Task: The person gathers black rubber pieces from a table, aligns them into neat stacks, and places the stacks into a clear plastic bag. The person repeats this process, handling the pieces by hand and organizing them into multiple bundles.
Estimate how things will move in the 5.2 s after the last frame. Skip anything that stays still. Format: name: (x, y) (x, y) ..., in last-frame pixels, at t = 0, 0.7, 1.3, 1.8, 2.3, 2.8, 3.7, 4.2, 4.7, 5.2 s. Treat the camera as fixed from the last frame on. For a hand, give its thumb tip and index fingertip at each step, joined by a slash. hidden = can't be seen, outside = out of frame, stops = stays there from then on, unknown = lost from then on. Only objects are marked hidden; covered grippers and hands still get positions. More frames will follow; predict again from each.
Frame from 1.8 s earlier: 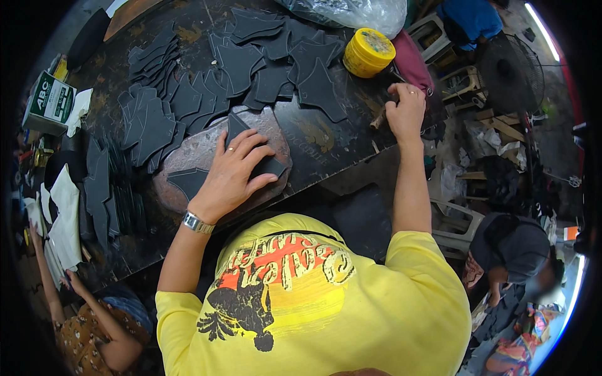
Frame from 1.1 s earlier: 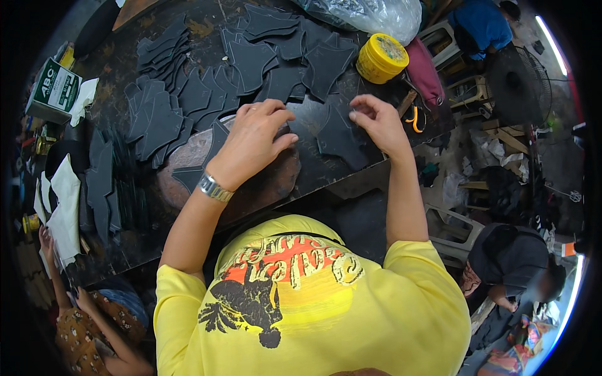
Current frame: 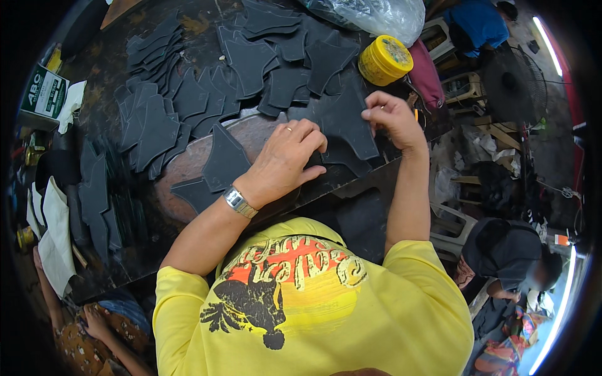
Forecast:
thick stack of black rubber pieces: (344, 127) (338, 135) (338, 135) (345, 127) (343, 131) (343, 131) (268, 99) (298, 99) (298, 98) (282, 89)
left hand: (315, 173)/(325, 145) (317, 178)/(326, 158) (317, 177)/(330, 150) (318, 170)/(325, 141) (319, 178)/(330, 148) (320, 177)/(330, 148) (257, 79)/(288, 83) (284, 98)/(309, 96) (299, 117)/(301, 105) (271, 101)/(295, 97)
right hand: (362, 107)/(365, 104) (337, 51)/(354, 30) (328, 70)/(347, 56) (358, 100)/(359, 94) (332, 52)/(324, 24) (342, 52)/(336, 36) (285, 147)/(284, 110) (337, 105)/(331, 96) (321, 97)/(326, 90) (378, 99)/(381, 91)

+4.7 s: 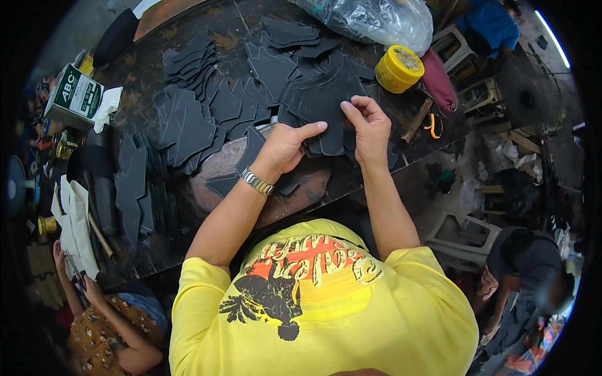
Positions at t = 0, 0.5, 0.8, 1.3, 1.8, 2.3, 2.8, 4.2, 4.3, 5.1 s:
thick stack of black rubber pieces: (322, 105) (307, 97) (310, 101) (314, 111) (326, 114) (319, 108) (313, 105) (363, 139) (365, 138) (329, 151)
left hand: (323, 122)/(325, 112) (298, 108)/(319, 105) (306, 112)/(321, 107) (312, 113)/(328, 113) (322, 124)/(329, 112) (315, 121)/(326, 110) (311, 106)/(327, 109) (359, 152)/(350, 115) (358, 152)/(353, 108) (326, 139)/(334, 131)
right hand: (342, 104)/(347, 98) (394, 105)/(397, 98) (379, 113)/(379, 105) (366, 107)/(368, 105) (357, 107)/(356, 106) (376, 113)/(382, 101) (378, 107)/(376, 101) (359, 151)/(367, 119) (361, 153)/(367, 118) (329, 161)/(328, 112)

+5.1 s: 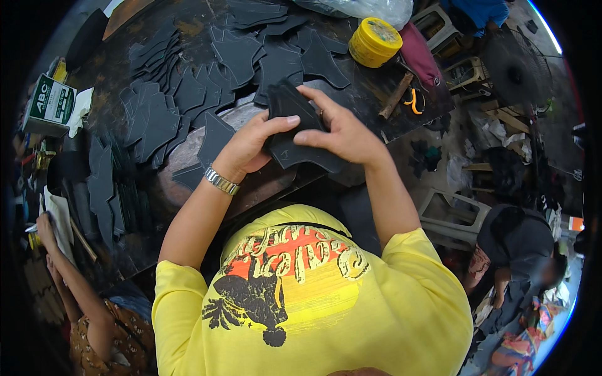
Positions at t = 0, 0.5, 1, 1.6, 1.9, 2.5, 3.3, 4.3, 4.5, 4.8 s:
thick stack of black rubber pieces: (299, 132) (289, 187) (269, 148) (286, 154) (292, 150) (286, 148) (292, 153) (298, 167) stops
small stack of black rubber pieces: (256, 13) (256, 13) (256, 13) (256, 13) (256, 13) (256, 13) (256, 13) (258, 13) (258, 13) (280, 5)
green-backed black rubber pieces: hidden (320, 42) (320, 42) (312, 41) (341, 68) (303, 112) hidden hidden hidden hidden
left hand: (294, 118)/(304, 110) (258, 173)/(297, 145) (231, 120)/(281, 118) (265, 135)/(293, 117) (270, 130)/(290, 123) (254, 120)/(286, 119) (266, 140)/(291, 139) (275, 158)/(297, 148) stops
right hand: (299, 142)/(296, 90) (332, 73)/(331, 60) (300, 185)/(289, 167) (324, 60)/(319, 43) (353, 79)/(348, 72) (320, 135)/(311, 114) (287, 77)/(303, 51) (295, 21)/(274, 11) (288, 19)/(274, 10) (301, 18)/(291, 4)

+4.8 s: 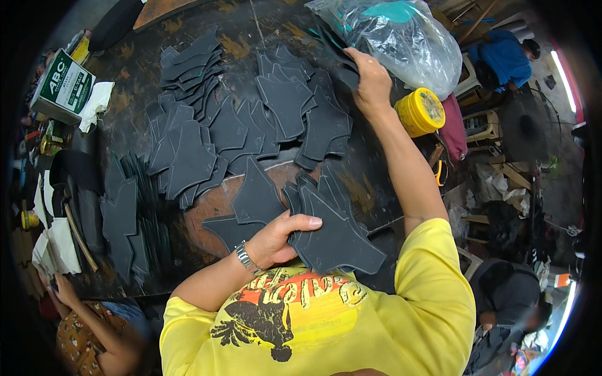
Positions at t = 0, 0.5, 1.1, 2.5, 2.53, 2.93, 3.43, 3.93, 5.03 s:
thick stack of black rubber pieces: (331, 230) (329, 225) (329, 226) (328, 230) (328, 230) (330, 227) (331, 224) (333, 222) (353, 251)
small stack of black rubber pieces: (337, 49) (369, 144) (365, 142) (368, 125) (368, 124) (401, 157) (364, 164) (348, 147) hidden
left hand: (313, 220)/(332, 212) (310, 213)/(327, 207) (310, 214)/(325, 209) (309, 218)/(325, 213) (309, 217)/(325, 213) (314, 215)/(328, 209) (317, 213)/(330, 208) (324, 214)/(334, 201) (353, 249)/(348, 202)
right hand: (354, 68)/(348, 51) (405, 182)/(393, 151) (374, 145)/(381, 140) (368, 138)/(385, 113) (368, 138)/(385, 113) (398, 161)/(401, 148) (353, 186)/(383, 151) (345, 177)/(359, 142) (342, 285)/(339, 240)

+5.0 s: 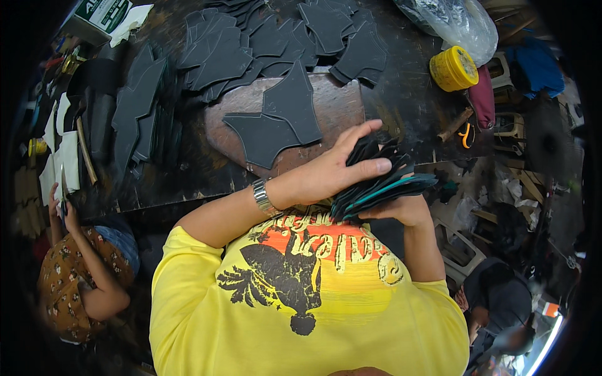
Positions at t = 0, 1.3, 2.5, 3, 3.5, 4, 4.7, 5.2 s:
black rubber piece: (293, 103) (320, 63) (265, 136) (419, 54) (468, 73) (470, 67) stops
thick stack of black rubber pieces: (378, 179) (401, 162) (421, 124) (398, 125) (396, 127) (394, 121) (382, 113) (349, 132)
left hand: (382, 168)/(378, 130) (303, 70)/(295, 70) (247, 144)/(246, 109) (384, 23)/(396, 12) (464, 53)/(466, 40) (387, 153)/(389, 72) (382, 141)/(388, 76) (358, 164)/(350, 68)
right hand: (360, 218)/(363, 166) (395, 197)/(392, 165) (409, 136)/(416, 116) (385, 133)/(391, 114) (384, 137)/(392, 115) (375, 137)/(409, 83) (365, 145)/(404, 88) (345, 140)/(369, 91)

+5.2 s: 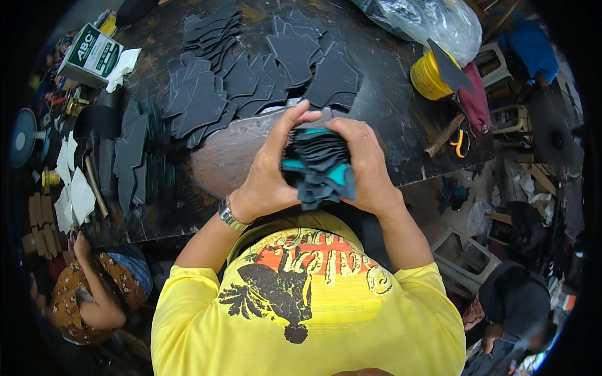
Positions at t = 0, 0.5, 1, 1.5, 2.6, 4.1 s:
thick stack of black rubber pieces: (318, 164) (294, 151) (293, 152) (306, 147) (309, 133) (279, 161)
left hand: (331, 193)/(307, 103) (305, 172)/(275, 114) (313, 196)/(252, 107) (318, 186)/(291, 108) (296, 151)/(320, 144) (274, 139)/(298, 117)
right hand: (320, 170)/(333, 121) (315, 176)/(308, 111) (300, 181)/(309, 114) (307, 180)/(316, 126) (288, 180)/(327, 113) (316, 150)/(318, 120)

